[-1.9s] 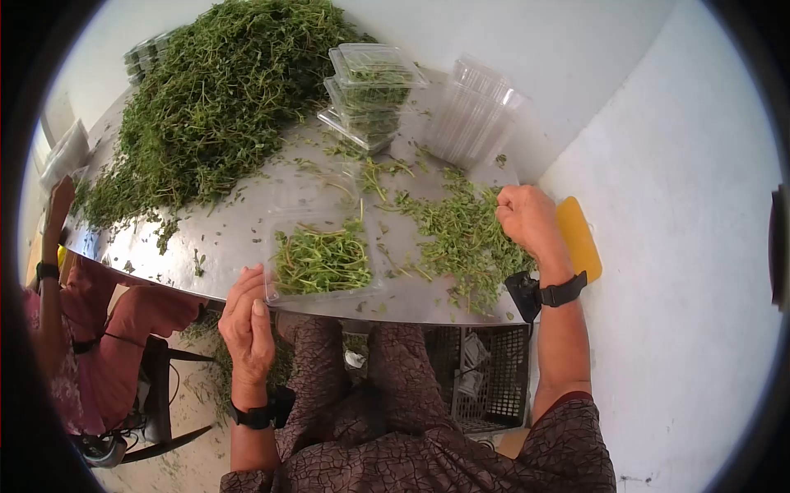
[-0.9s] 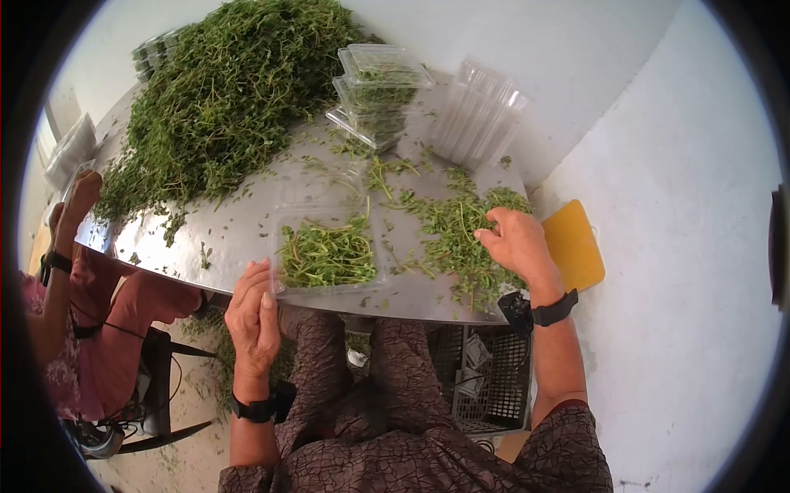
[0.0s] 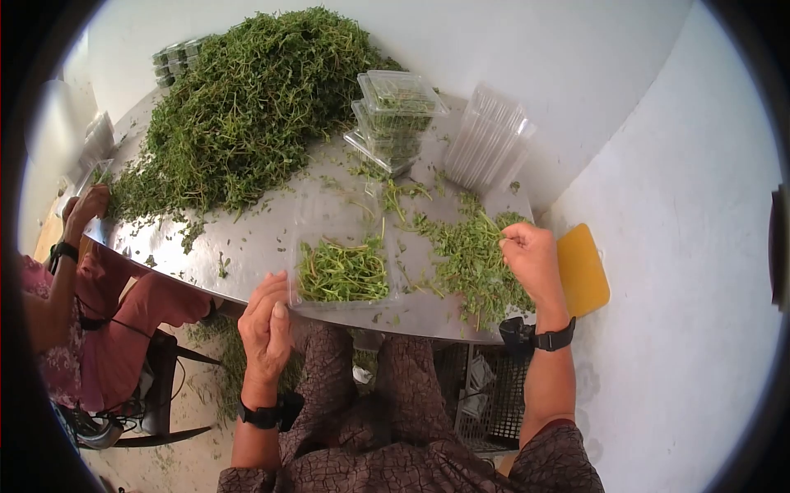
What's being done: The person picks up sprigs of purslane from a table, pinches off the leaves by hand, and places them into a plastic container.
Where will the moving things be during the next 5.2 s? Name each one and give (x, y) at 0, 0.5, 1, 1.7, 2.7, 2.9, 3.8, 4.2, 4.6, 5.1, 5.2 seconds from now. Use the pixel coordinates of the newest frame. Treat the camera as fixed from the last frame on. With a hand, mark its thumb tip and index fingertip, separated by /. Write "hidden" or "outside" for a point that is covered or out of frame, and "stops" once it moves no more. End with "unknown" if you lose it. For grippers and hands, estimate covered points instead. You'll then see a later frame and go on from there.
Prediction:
leafy purslane sprig: (496, 228) (445, 320) (391, 350) (386, 370) (388, 388) (391, 393) hidden hidden hidden hidden hidden
left hand: (280, 301)/(290, 292) (310, 359)/(314, 286) (399, 357)/(404, 325) (394, 381)/(399, 377) (384, 395)/(380, 398) (386, 399)/(384, 400) (329, 272)/(345, 244) (280, 283)/(288, 253) (278, 306)/(283, 283) (305, 319)/(305, 288) (327, 315)/(330, 283)
right hand: (503, 242)/(502, 241) (459, 288)/(451, 281) (389, 356)/(386, 351) (396, 392)/(378, 377) (399, 394)/(407, 398) (402, 394)/(407, 398) (405, 376)/(400, 372) (426, 352)/(422, 340) (412, 289)/(403, 268) (426, 281)/(425, 264) (457, 282)/(458, 269)

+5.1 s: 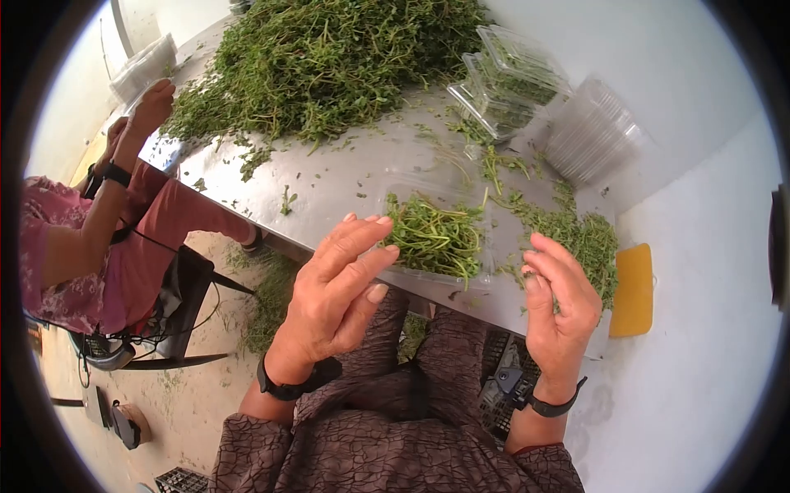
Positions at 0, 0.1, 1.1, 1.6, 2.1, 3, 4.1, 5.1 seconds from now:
purslane sprig with reddish stem: hidden hidden hidden hidden (567, 299) (570, 282) (466, 354) (458, 376)
left hand: (383, 286)/(392, 251) (414, 289)/(423, 250) (425, 359)/(413, 354) (410, 348)/(397, 347) (413, 343)/(396, 343) (469, 354)/(478, 346) (440, 380)/(443, 373) (448, 347)/(462, 364)
right hand: (528, 274)/(532, 255) (555, 282)/(558, 267) (603, 284)/(612, 285) (614, 277)/(615, 281) (585, 313)/(592, 300) (568, 303)/(567, 304) (464, 373)/(456, 353) (470, 379)/(460, 370)

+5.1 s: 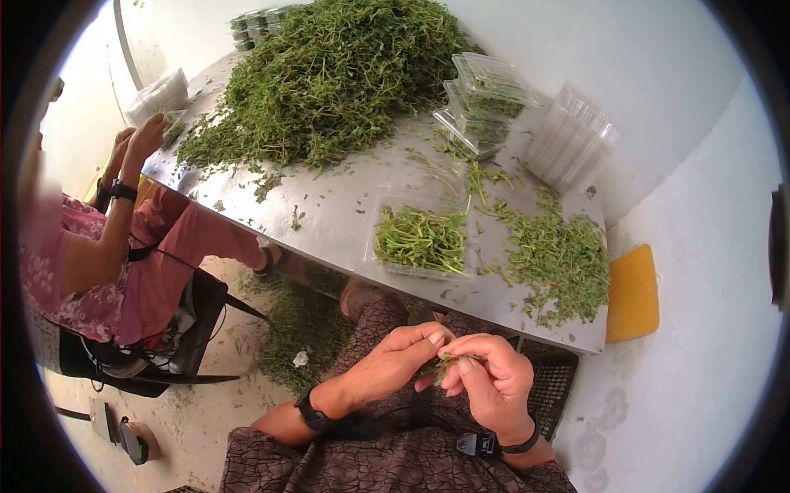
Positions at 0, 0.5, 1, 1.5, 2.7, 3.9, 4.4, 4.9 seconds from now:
purslane sprig with reddish stem: (449, 361) (437, 339) (455, 254) hidden hidden hidden hidden hidden
purslane sprig with long pale stem: (470, 190) (470, 190) (470, 190) (470, 190) (470, 190) (470, 190) (471, 188) (458, 203)
left hand: (439, 335)/(454, 353) (438, 328)/(443, 338) (424, 250)/(459, 238) (429, 246)/(468, 221) (430, 285)/(441, 255) (445, 289)/(450, 254) (445, 287)/(448, 255) (438, 286)/(444, 265)
right hand: (460, 361)/(449, 351) (469, 351)/(473, 338) (468, 357)/(473, 352) (475, 349)/(475, 347) (455, 291)/(468, 263) (473, 208)/(477, 195) (479, 212)/(488, 213) (489, 203)/(495, 201)

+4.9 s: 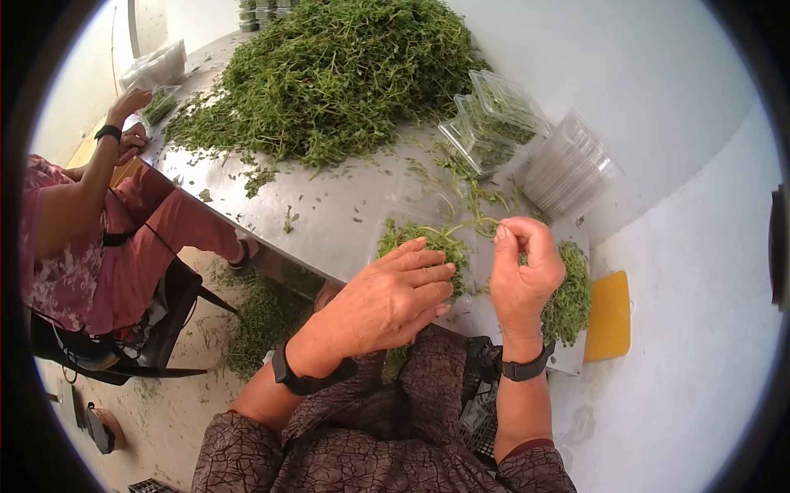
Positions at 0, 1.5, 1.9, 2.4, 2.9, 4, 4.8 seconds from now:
purslane sprig with long pale stem: (467, 226) (476, 329) (455, 352) (452, 372) (463, 379) hidden hidden
left hand: (439, 307)/(447, 287) (439, 340)/(461, 320) (431, 358)/(440, 349) (437, 376)/(445, 369) (452, 362)/(459, 365) (429, 252)/(452, 237) (445, 388)/(469, 378)
right hand: (496, 229)/(503, 228) (506, 341)/(518, 336) (463, 358)/(470, 345) (458, 375)/(458, 365) (464, 366)/(467, 358) (545, 334)/(555, 318) (555, 283)/(552, 281)

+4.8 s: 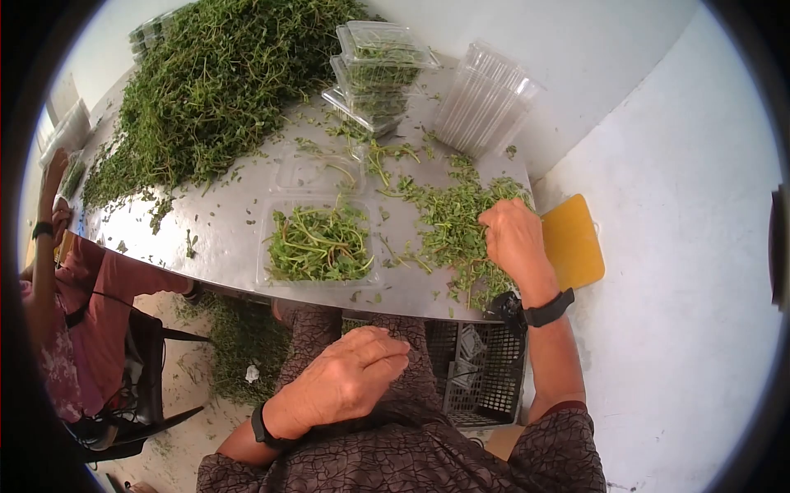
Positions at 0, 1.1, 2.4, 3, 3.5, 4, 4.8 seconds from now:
left hand: (386, 377)/(405, 362) (384, 382)/(399, 367) (344, 360)/(355, 341) (348, 278)/(330, 234) stops
right hand: (493, 228)/(488, 226) (492, 274)/(490, 266) (488, 214)/(488, 198) (527, 256)/(528, 242) (496, 212)/(487, 198) (495, 204)/(496, 205) (489, 224)/(489, 216)

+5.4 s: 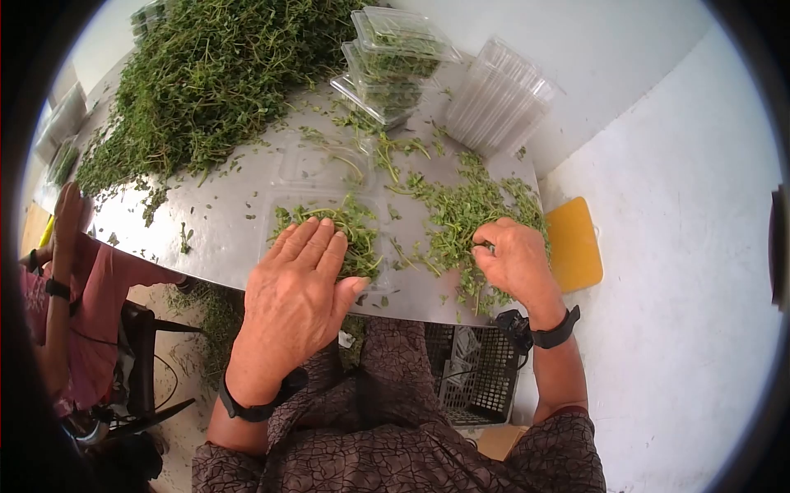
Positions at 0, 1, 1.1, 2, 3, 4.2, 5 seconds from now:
short leafy purslane sprig: hidden hidden hidden (508, 247) (390, 354) (386, 356) (379, 357)
right hand: (476, 253)/(478, 238) (523, 241)/(522, 238) (519, 245)/(516, 240) (511, 248)/(509, 249) (397, 361)/(398, 346) (404, 367)/(396, 356) (378, 375)/(377, 353)

